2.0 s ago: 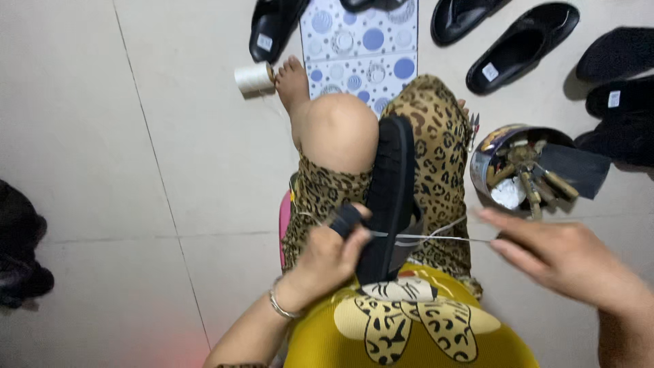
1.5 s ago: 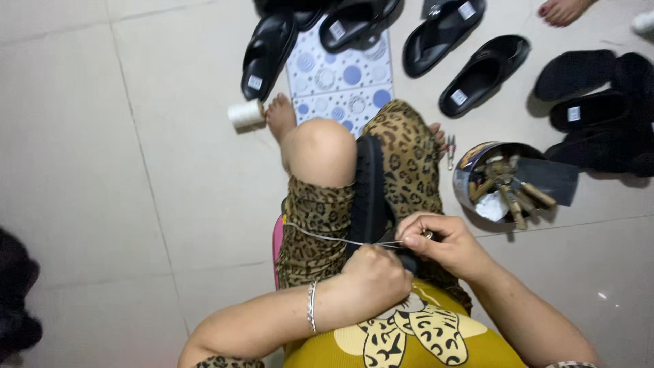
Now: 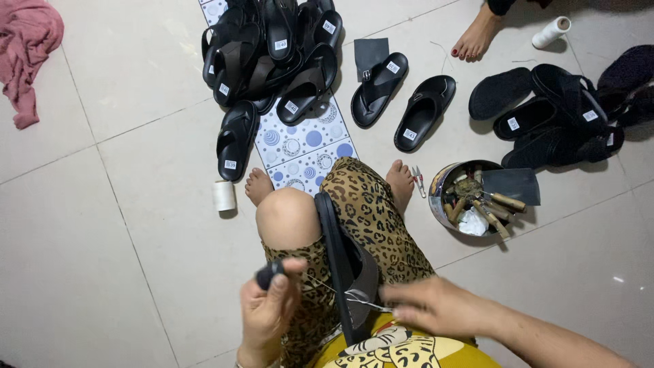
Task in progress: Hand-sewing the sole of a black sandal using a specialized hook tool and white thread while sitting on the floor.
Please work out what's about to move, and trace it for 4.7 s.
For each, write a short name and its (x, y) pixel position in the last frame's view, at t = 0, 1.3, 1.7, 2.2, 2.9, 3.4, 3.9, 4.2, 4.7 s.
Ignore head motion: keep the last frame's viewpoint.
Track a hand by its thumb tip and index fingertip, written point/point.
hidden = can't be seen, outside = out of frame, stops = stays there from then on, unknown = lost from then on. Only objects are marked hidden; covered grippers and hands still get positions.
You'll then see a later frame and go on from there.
hook awl tool: (404, 310) (392, 283) (391, 281) (384, 281) (433, 271) (402, 284) (380, 269) (372, 279) (465, 192)
white sewing thread: (349, 294) (368, 278) (368, 278) (349, 295) (373, 284) (365, 287) (337, 283) (344, 301) (367, 260)
left hand: (286, 279)/(303, 264) (342, 309)/(321, 259) (353, 314)/(333, 254) (334, 304)/(334, 294) (331, 288)/(321, 281) (382, 320)/(361, 322) (357, 304)/(348, 309) (337, 366)/outside (311, 287)/(311, 266)
right hand: (395, 312)/(386, 301) (393, 300)/(367, 283) (397, 297)/(365, 282) (379, 289)/(368, 268) (428, 284)/(406, 265) (386, 299)/(384, 295) (359, 287)/(362, 289) (348, 297)/(350, 301) (449, 192)/(449, 186)

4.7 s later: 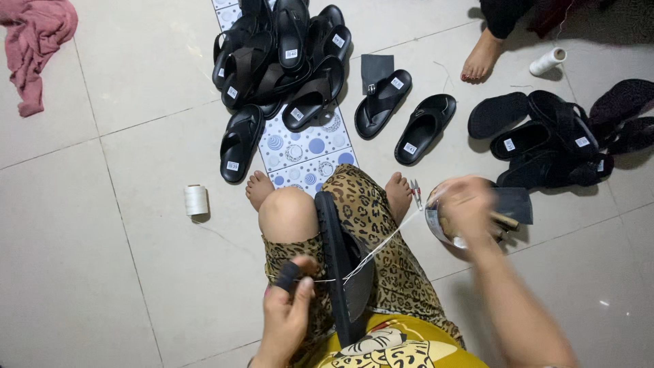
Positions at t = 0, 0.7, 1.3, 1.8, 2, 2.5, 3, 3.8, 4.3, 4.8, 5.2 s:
black sandal with grey strap: (342, 268) (342, 268) (342, 268) (342, 258) (344, 258) (349, 255) (345, 253) (343, 259) stops
hook awl tool: (460, 202) (427, 298) (457, 207) (383, 275) (382, 275) (374, 273) (449, 268) (371, 287) (514, 185) (404, 281) (388, 260)
white sewing thread: (363, 264) (347, 287) (352, 283) (350, 279) (350, 279) (336, 279) (368, 275) (338, 309) (374, 261) (357, 279) (343, 269)
left hand: (307, 286)/(308, 266) (291, 223)/(294, 210) (210, 240)/(204, 237) (344, 304)/(328, 246) (348, 301)/(331, 246) (330, 303)/(331, 296) (329, 281)/(319, 267) (330, 345)/(327, 355) (309, 285)/(314, 267) (319, 248)/(326, 237) (240, 179)/(255, 184)
right hand: (444, 203)/(444, 196) (408, 306)/(399, 308) (440, 217)/(438, 188) (383, 288)/(357, 276) (381, 297)/(360, 274) (370, 281)/(363, 260) (435, 286)/(412, 254) (351, 303)/(341, 302) (494, 173)/(499, 176) (398, 288)/(383, 254) (375, 255)/(382, 280)

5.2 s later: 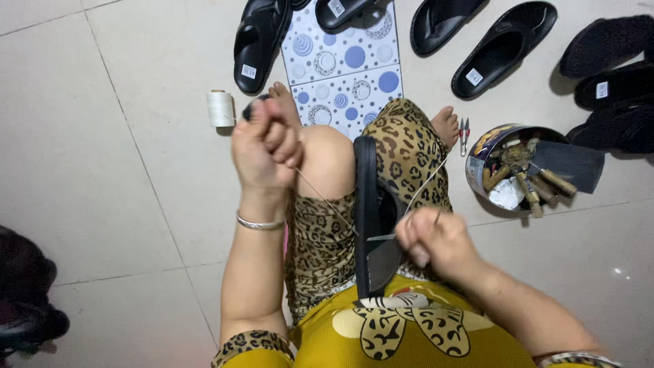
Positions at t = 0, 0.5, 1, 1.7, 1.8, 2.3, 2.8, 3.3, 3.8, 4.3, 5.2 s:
hook awl tool: (431, 233) (431, 240) (407, 230) (406, 235) (403, 235) (408, 236) (453, 243) (439, 224) (399, 248) (622, 173) (518, 169)
white sewing thread: (376, 237) (376, 240) (366, 230) (367, 248) (366, 248) (380, 235) (390, 240) (383, 229) (359, 255) (398, 222) (381, 230)
left hand: (258, 103)/(277, 113) (320, 231)/(317, 193) (378, 255)/(370, 194) (347, 257)/(343, 258) (347, 274)/(344, 270) (376, 241)/(371, 239) (337, 246)/(340, 234) (391, 252)/(384, 265) (344, 285)/(347, 269) (350, 256)/(370, 260) (234, 145)/(220, 137)
right hand: (417, 226)/(417, 252) (425, 252)/(403, 225) (403, 245)/(385, 226) (401, 244)/(397, 219) (400, 244)/(396, 219) (401, 243)/(396, 224) (440, 257)/(424, 232) (417, 233)/(410, 237) (383, 243)/(379, 242) (605, 173)/(585, 158) (502, 175)/(504, 137)

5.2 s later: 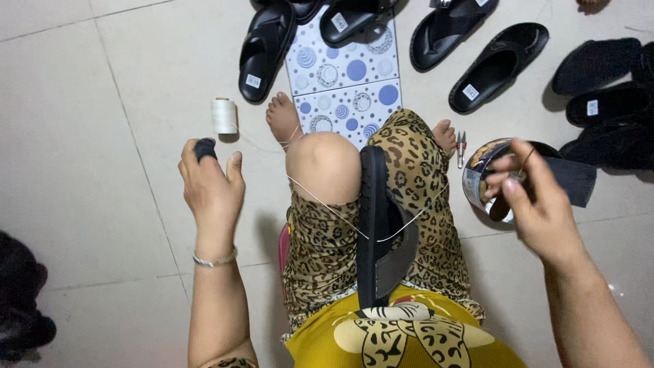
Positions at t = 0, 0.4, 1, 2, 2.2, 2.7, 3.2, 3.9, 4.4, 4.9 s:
hook awl tool: (516, 181) (424, 236) (410, 234) (447, 233) (439, 225) (406, 256) (637, 166) (441, 211) (431, 229) (401, 222)
white sewing thread: (384, 239) (384, 239) (372, 242) (394, 235) (382, 237) (371, 254) (403, 226) (385, 222) (379, 231) (368, 222)
left hand: (239, 151)/(226, 143) (371, 260)/(363, 195) (358, 257)/(362, 239) (318, 239)/(307, 216) (371, 269)/(369, 274) (357, 304)/(364, 308) (342, 276)/(358, 283) (266, 102)/(281, 113) (344, 221)/(335, 186) (381, 244)/(368, 188)
right hand: (500, 187)/(502, 150) (419, 250)/(394, 231) (405, 241)/(400, 220) (429, 247)/(424, 248) (427, 237)/(405, 228) (381, 259)/(371, 246) (613, 152)/(616, 135) (435, 205)/(429, 228) (424, 243)/(401, 222) (400, 237)/(390, 218)

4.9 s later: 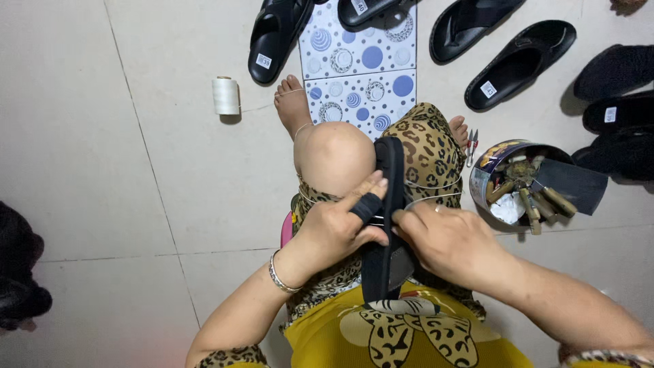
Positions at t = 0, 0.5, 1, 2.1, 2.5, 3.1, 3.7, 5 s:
hook awl tool: (411, 221) (421, 228) (510, 237) (420, 261) (419, 244) (433, 243) (449, 242) (406, 215)
white sewing thread: (378, 219) (381, 230) (402, 228) (386, 239) (378, 240) (409, 221) (397, 230) (377, 211)
left hand: (389, 242)/(382, 184) (369, 232)/(371, 232) (319, 216)/(324, 204) (392, 316)/(391, 312) (352, 286)/(365, 289) (365, 255)/(337, 263) (328, 55)/(352, 63) (391, 232)/(385, 168)
right hand: (408, 236)/(399, 215) (416, 237)/(416, 210) (507, 246)/(481, 208) (394, 260)/(380, 249) (388, 241)/(386, 231) unknown

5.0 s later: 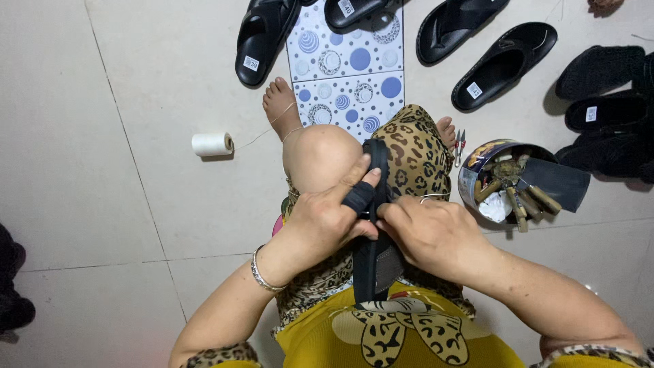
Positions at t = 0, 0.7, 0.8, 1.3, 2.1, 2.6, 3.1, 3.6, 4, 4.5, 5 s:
black sandal with grey strap: (376, 221) (386, 223) (388, 223) (383, 223) (383, 223) (383, 223) (383, 223) (383, 223) (384, 219) (383, 221) (393, 219)
hook awl tool: (396, 217) (416, 227) (421, 226) (456, 226) (396, 238) (635, 153) (452, 242) (505, 167) (423, 210) (411, 209) (426, 212)
white sewing thread: (368, 215) (384, 226) (388, 225) (396, 224) (368, 247) (393, 209) (395, 221) (385, 217) (383, 212) (371, 212) (398, 215)
left hand: (382, 234)/(374, 171) (379, 235)/(381, 215) (383, 237)/(387, 209) (404, 251)/(395, 258) (340, 275)/(341, 276) (336, 254)/(316, 267) (353, 80)/(365, 63) (228, 130)/(218, 127) (376, 233)/(375, 166) (358, 212)/(359, 205) (389, 226)/(387, 203)
right hand: (387, 226)/(390, 211) (410, 232)/(403, 203) (419, 235)/(407, 205) (438, 235)/(424, 229) (372, 240)/(356, 231) (602, 143)/(596, 139) (431, 244)/(423, 254) (492, 168)/(486, 142) (422, 222)/(392, 206) (400, 214)/(401, 198) (432, 222)/(418, 198)

